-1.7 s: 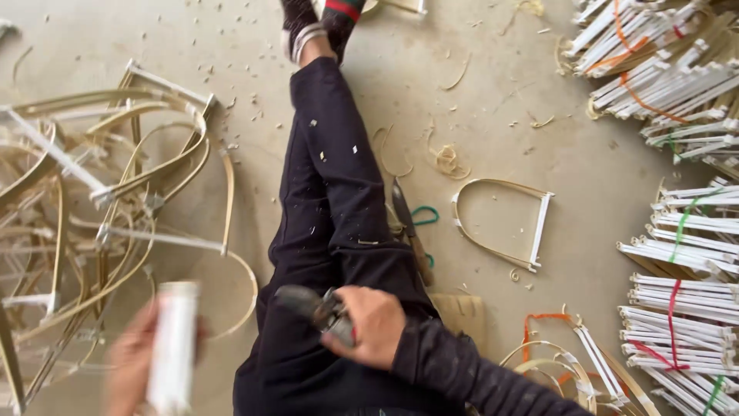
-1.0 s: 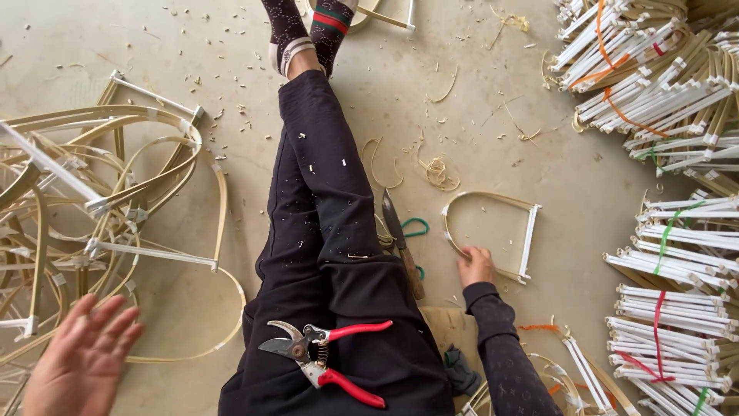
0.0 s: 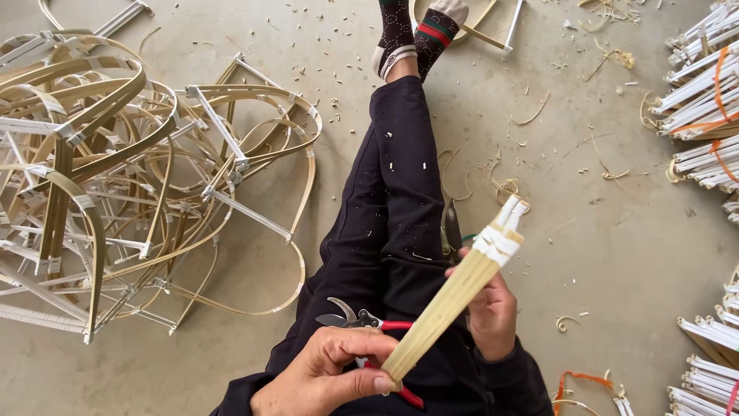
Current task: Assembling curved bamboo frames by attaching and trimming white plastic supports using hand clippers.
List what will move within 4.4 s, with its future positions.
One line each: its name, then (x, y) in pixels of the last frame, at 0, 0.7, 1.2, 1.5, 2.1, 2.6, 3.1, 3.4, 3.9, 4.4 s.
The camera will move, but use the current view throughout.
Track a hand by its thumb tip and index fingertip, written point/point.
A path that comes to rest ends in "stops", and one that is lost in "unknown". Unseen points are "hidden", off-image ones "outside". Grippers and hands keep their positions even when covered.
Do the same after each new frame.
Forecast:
red-handled pruning shears: (369, 327) (369, 327) (369, 327) (369, 327) (379, 324) (441, 345) (432, 349) (442, 335) (407, 341) (481, 320)
curved bamboo frame with white crossbar: (456, 295) (423, 311) (352, 346) (360, 331) (334, 367) (331, 382) (331, 385) (331, 386) (343, 382) (334, 373)
left hand: (387, 382)/(406, 361) (349, 298)/(367, 275) (346, 270)/(354, 236) (357, 258)/(366, 232) (352, 325)/(369, 305) (359, 342)/(374, 329) (358, 337)/(373, 330) stops
right hand: (469, 285)/(471, 260) (438, 403)/(451, 373) unknown

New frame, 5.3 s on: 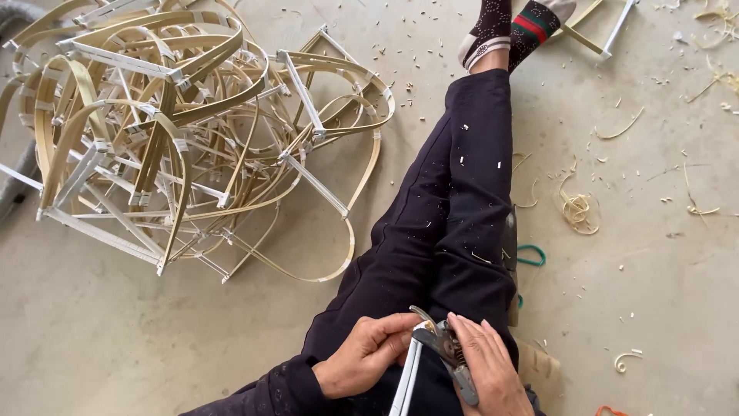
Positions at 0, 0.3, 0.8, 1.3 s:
red-handled pruning shears: (448, 349) (450, 347) (455, 310) (494, 277)
curved bamboo frame with white crossbar: (402, 372) (405, 378) (406, 388) (396, 293)
left hand: (411, 332)/(430, 321) (415, 343)/(436, 324) (414, 344)/(436, 332) (341, 316)/(345, 260)
right hand: (458, 371)/(458, 314) (448, 359)/(453, 306) (450, 322)/(451, 308) (452, 299)/(448, 266)

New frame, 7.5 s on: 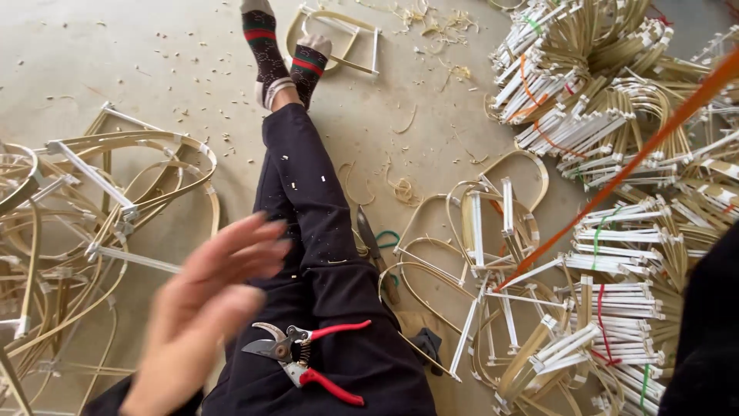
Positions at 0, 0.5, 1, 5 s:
orange plastic ribbon: hidden (305, 164) (50, 293) outside
left hand: (253, 295)/(246, 217) (294, 216)/(312, 209) unknown

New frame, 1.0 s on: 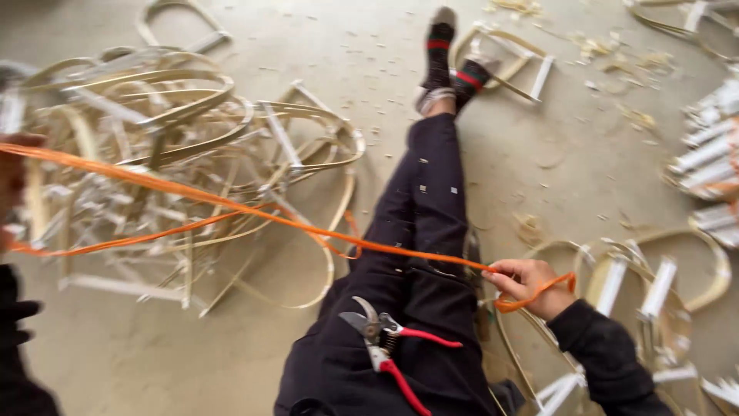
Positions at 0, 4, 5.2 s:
red-handled pruning shears: (383, 340) (383, 340) (443, 335)
orange plastic ribbon: (254, 211) (98, 325) (98, 325)
curved bamboo frame with white crossbar: hidden (367, 311) (382, 368)

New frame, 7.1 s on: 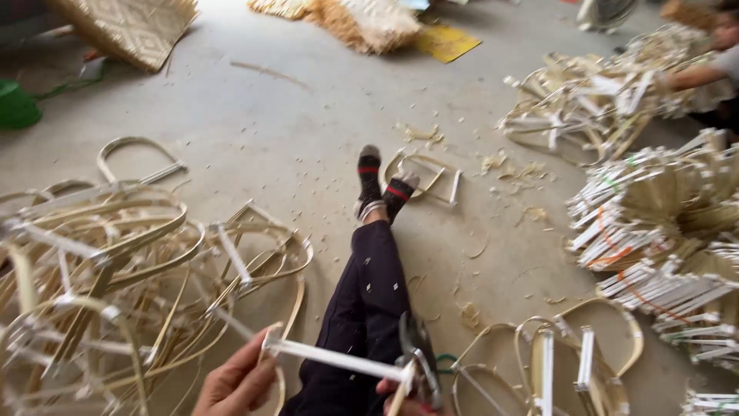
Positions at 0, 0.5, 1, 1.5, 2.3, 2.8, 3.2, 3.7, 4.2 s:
red-handled pruning shears: hidden (398, 395) (477, 388) outside outside outside stops
curved bamboo frame with white crossbar: (335, 387) outside outside outside outside (330, 381) (356, 362) (399, 389) (410, 344)
left hand: (267, 370)/(273, 338) outside/(365, 393) (344, 414)/(361, 406) outside/(359, 407) outside/(362, 408) (249, 340)/(261, 314) (281, 375)/(277, 327) outside/(357, 392) (341, 401)/(334, 351)

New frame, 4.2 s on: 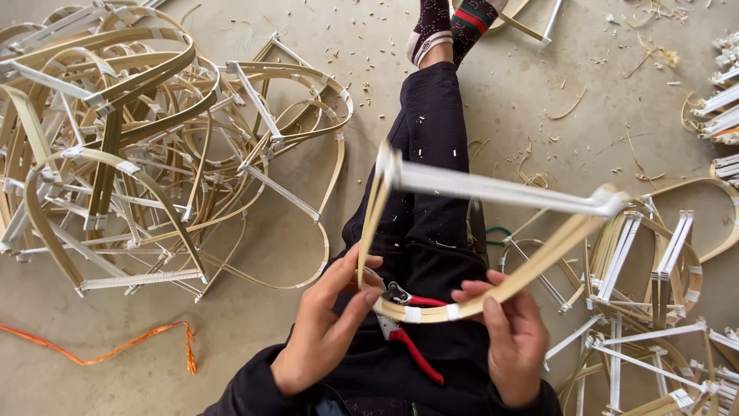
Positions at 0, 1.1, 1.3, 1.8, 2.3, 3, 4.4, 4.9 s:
curved bamboo frame with white crossbar: (468, 243) (425, 299) (428, 303) (421, 298) (420, 325) (404, 328) (409, 298) (428, 317)
dark grey-green cloth: hidden (509, 359) (510, 365) (529, 339) (440, 278) (489, 321) (399, 298) (469, 236)
left hand: (379, 297)/(374, 244) (399, 322)/(420, 300) (400, 326)/(418, 304) (387, 342)/(405, 324) (377, 351)/(397, 335) (359, 344)/(380, 333) (383, 344)/(400, 337) (382, 372)/(404, 356)
right hand: (487, 303)/(483, 278) (512, 371)/(520, 351) (500, 385)/(515, 349) (529, 348)/(539, 332) (440, 291)/(443, 269) (499, 313)/(491, 296) (402, 303)/(415, 279) (466, 248)/(472, 241)

